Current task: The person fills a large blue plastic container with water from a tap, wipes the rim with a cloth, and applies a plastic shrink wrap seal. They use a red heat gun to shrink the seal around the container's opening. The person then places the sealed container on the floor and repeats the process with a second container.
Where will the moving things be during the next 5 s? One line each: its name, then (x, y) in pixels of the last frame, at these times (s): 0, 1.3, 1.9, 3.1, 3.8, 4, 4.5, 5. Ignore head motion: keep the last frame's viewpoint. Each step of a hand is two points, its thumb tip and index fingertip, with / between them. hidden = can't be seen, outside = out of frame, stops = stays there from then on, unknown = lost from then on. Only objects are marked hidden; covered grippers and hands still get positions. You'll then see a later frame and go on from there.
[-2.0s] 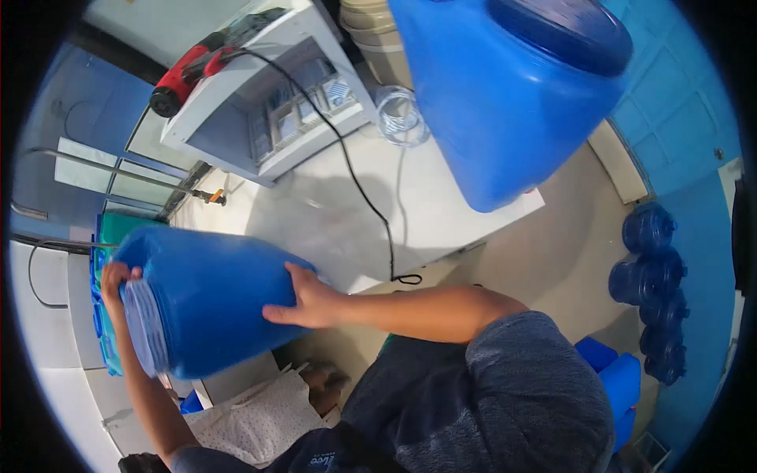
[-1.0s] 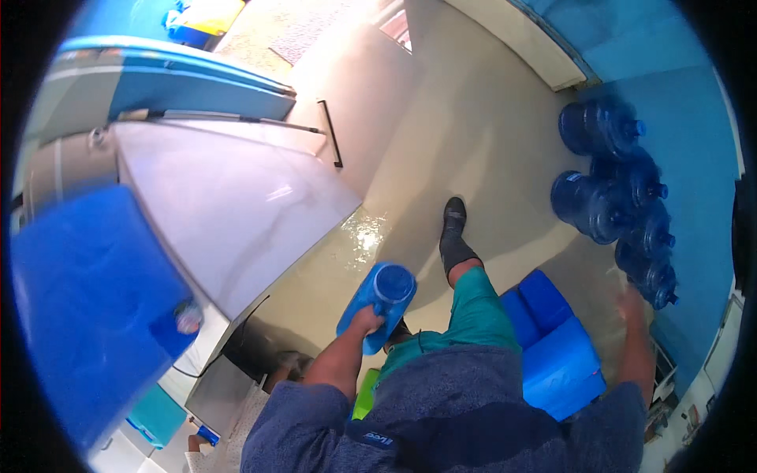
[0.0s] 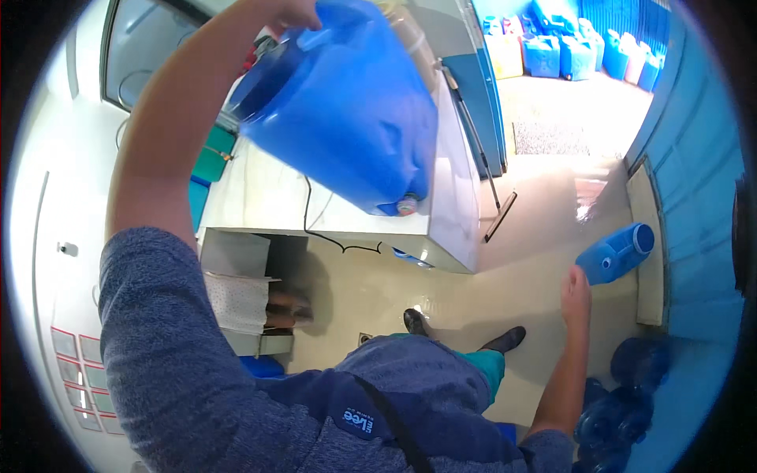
blue jerrycan with white spigot: (343, 112) (211, 191) (205, 177) (228, 163) (246, 156) (222, 152) stops
dark blue round lid: (263, 78) (282, 165) (271, 151) (277, 158) (286, 126) (254, 117) (292, 172) (292, 172)
left hand: (323, 19)/(305, 10) (245, 172)/(234, 165) (245, 165)/(238, 159) (184, 124)/(191, 129) (239, 176)/(214, 185) (235, 168)/(209, 177) (266, 188)/(276, 194) (280, 176)/(288, 175)
right hand: (564, 283)/(570, 273) (266, 144)/(286, 159) (262, 148)/(274, 139) (268, 153)/(276, 151) (273, 132)/(280, 130) (251, 125)/(255, 119) (257, 166)/(251, 146) (246, 82)/(255, 63)

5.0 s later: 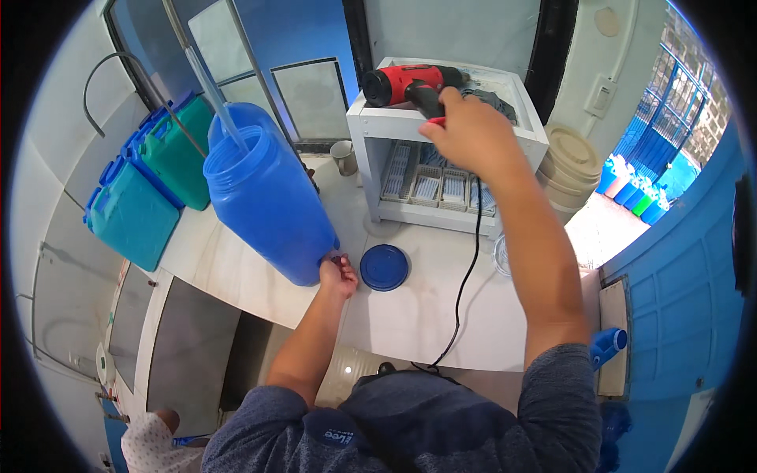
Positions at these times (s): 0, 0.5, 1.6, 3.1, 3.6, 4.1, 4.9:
red and black heat gun: (408, 85) (431, 71) hidden hidden (430, 71) stops
clear plastic seal rings: (502, 254) (502, 254) (516, 243) (510, 205) hidden hidden hidden
left hand: (328, 251)/(344, 255) (344, 271)/(358, 280) (353, 410)/(354, 411) (386, 472)/outside outside outside outside
right hand: (430, 127)/(450, 105) (449, 81)/(467, 81) (520, 262)/(524, 240) (507, 236)/(517, 216) (461, 298)/(458, 292) (450, 385)/(442, 376) (391, 436)/(384, 432)

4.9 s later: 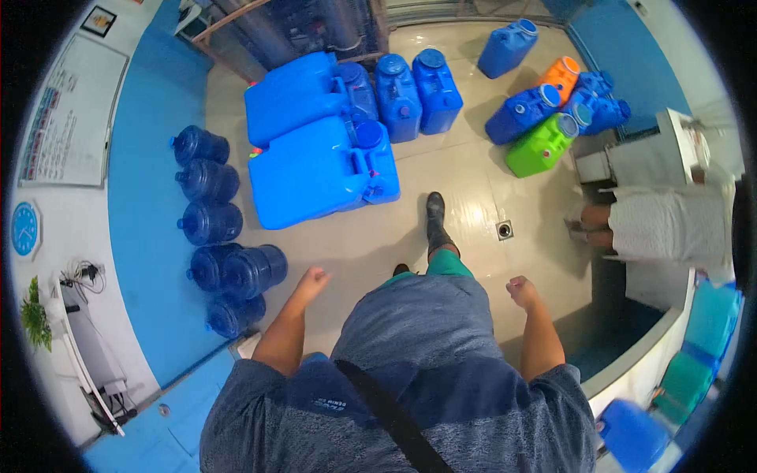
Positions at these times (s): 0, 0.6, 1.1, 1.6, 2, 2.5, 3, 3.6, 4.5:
blue jerrycan with red spigot: (310, 175) (310, 175) (310, 175) (302, 183) (327, 312) outside outside outside outside
left hand: (329, 276)/(322, 272) (311, 319)/(309, 322) (357, 354)/(351, 354) (471, 367)/(464, 375) (418, 440)/(404, 455) outside outside outside outside
right hand: (505, 286)/(510, 282) (442, 165)/(444, 162) (387, 175)/(391, 173) (344, 180)/(343, 180) (350, 239)/(340, 231) (350, 424)/(319, 425) outside outside outside

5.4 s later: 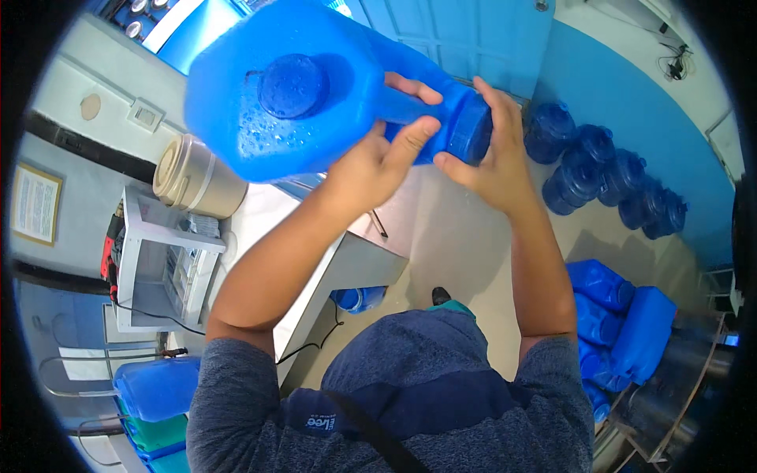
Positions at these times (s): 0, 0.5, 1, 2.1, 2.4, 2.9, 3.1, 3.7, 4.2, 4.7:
blue jerrycan with red spigot: (325, 95) (258, 150) (225, 221) (168, 276) (176, 240) (144, 274) stops
printed shrink seal sleeve: hidden hidden hidden hidden hidden (172, 293) (168, 330) (163, 324) (137, 270) (149, 253)
left hand: (433, 125)/(426, 101) (306, 136)/(290, 99) (134, 216)/(139, 202) (191, 245)/(192, 241) (202, 237)/(200, 237) (170, 293)/(158, 277) (175, 326)/(152, 295) (171, 305)/(156, 288) (160, 283)/(122, 263) (109, 259)/(121, 265)
right hand: (448, 162)/(485, 89) (405, 120)/(428, 53) (299, 176)/(313, 141) (203, 302)/(171, 222) (212, 270)/(190, 176) (213, 323)/(198, 294) (184, 328)/(178, 311) (170, 324)/(168, 311) (160, 268)/(151, 253) (174, 257)/(150, 227)

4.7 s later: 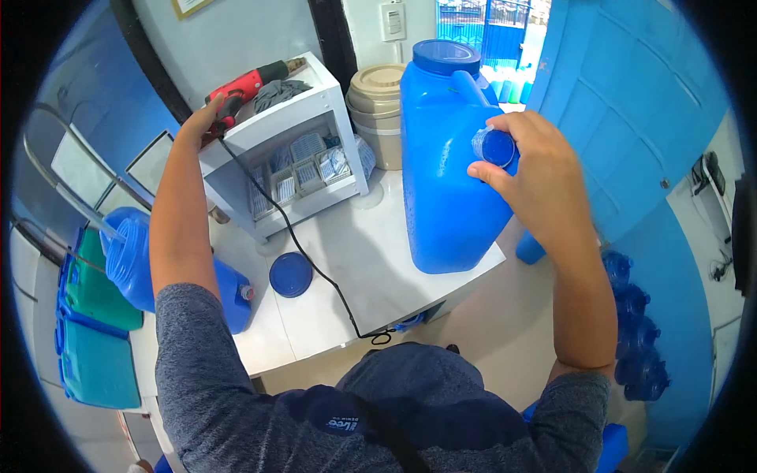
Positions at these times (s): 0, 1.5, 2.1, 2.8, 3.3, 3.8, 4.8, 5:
red and black heat gun: (240, 91) (645, 243) (570, 294) (585, 284) (579, 298) (508, 273) (211, 104) (218, 105)
left hand: (225, 94)/(227, 113) (486, 189)/(516, 101) (465, 168)/(518, 112) (461, 186)/(500, 91) (386, 175)/(360, 95) (394, 325)/(369, 263) (201, 110)/(193, 105) (281, 140)/(277, 123)
right hand: (484, 170)/(499, 128) (603, 275)/(609, 255) (565, 319)/(573, 300) (570, 321)/(565, 299) (551, 323)/(552, 307) (454, 356)/(452, 302) (516, 96)/(510, 78) (513, 94)/(501, 78)

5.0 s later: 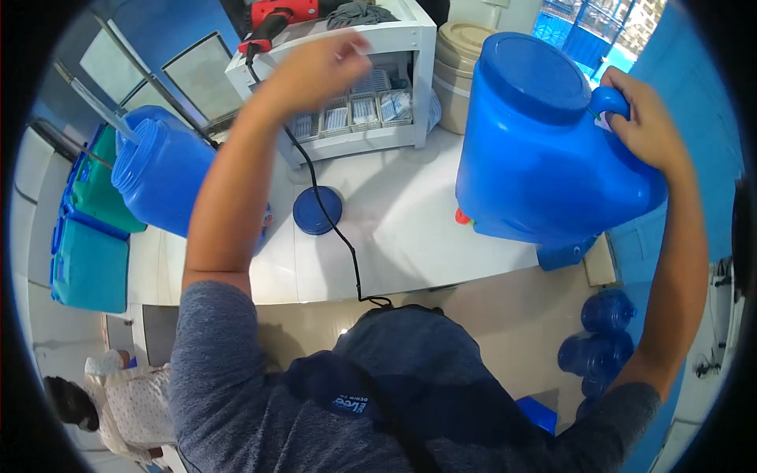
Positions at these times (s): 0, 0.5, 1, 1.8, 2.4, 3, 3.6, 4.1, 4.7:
blue jerrycan with red spigot: (550, 148) (535, 142) (533, 135) stops
red and black heat gun: (284, 12) (284, 12) (284, 12) (284, 12) (281, 14) (351, 92) (648, 353) (600, 327) (556, 297)
printed shrink seal sleeve: hidden hidden (352, 101) (342, 178) (266, 246) (263, 259) (461, 249) (475, 233) (477, 231)
left hand: (353, 66)/(352, 47) (355, 111)/(354, 108) (353, 102)/(333, 95) (323, 188)/(313, 176) (259, 254)/(259, 245) (261, 265)/(259, 260) (454, 249)/(449, 248) (476, 245)/(469, 234) (472, 255)/(460, 225)
right hand: (616, 115)/(610, 93) (569, 75)/(562, 66) (576, 69)/(559, 34) (359, 182)/(360, 182) (264, 14)/(303, 12) (333, 202)/(335, 154) (611, 395)/(624, 354) (579, 361)/(584, 339) (545, 328)/(542, 310)

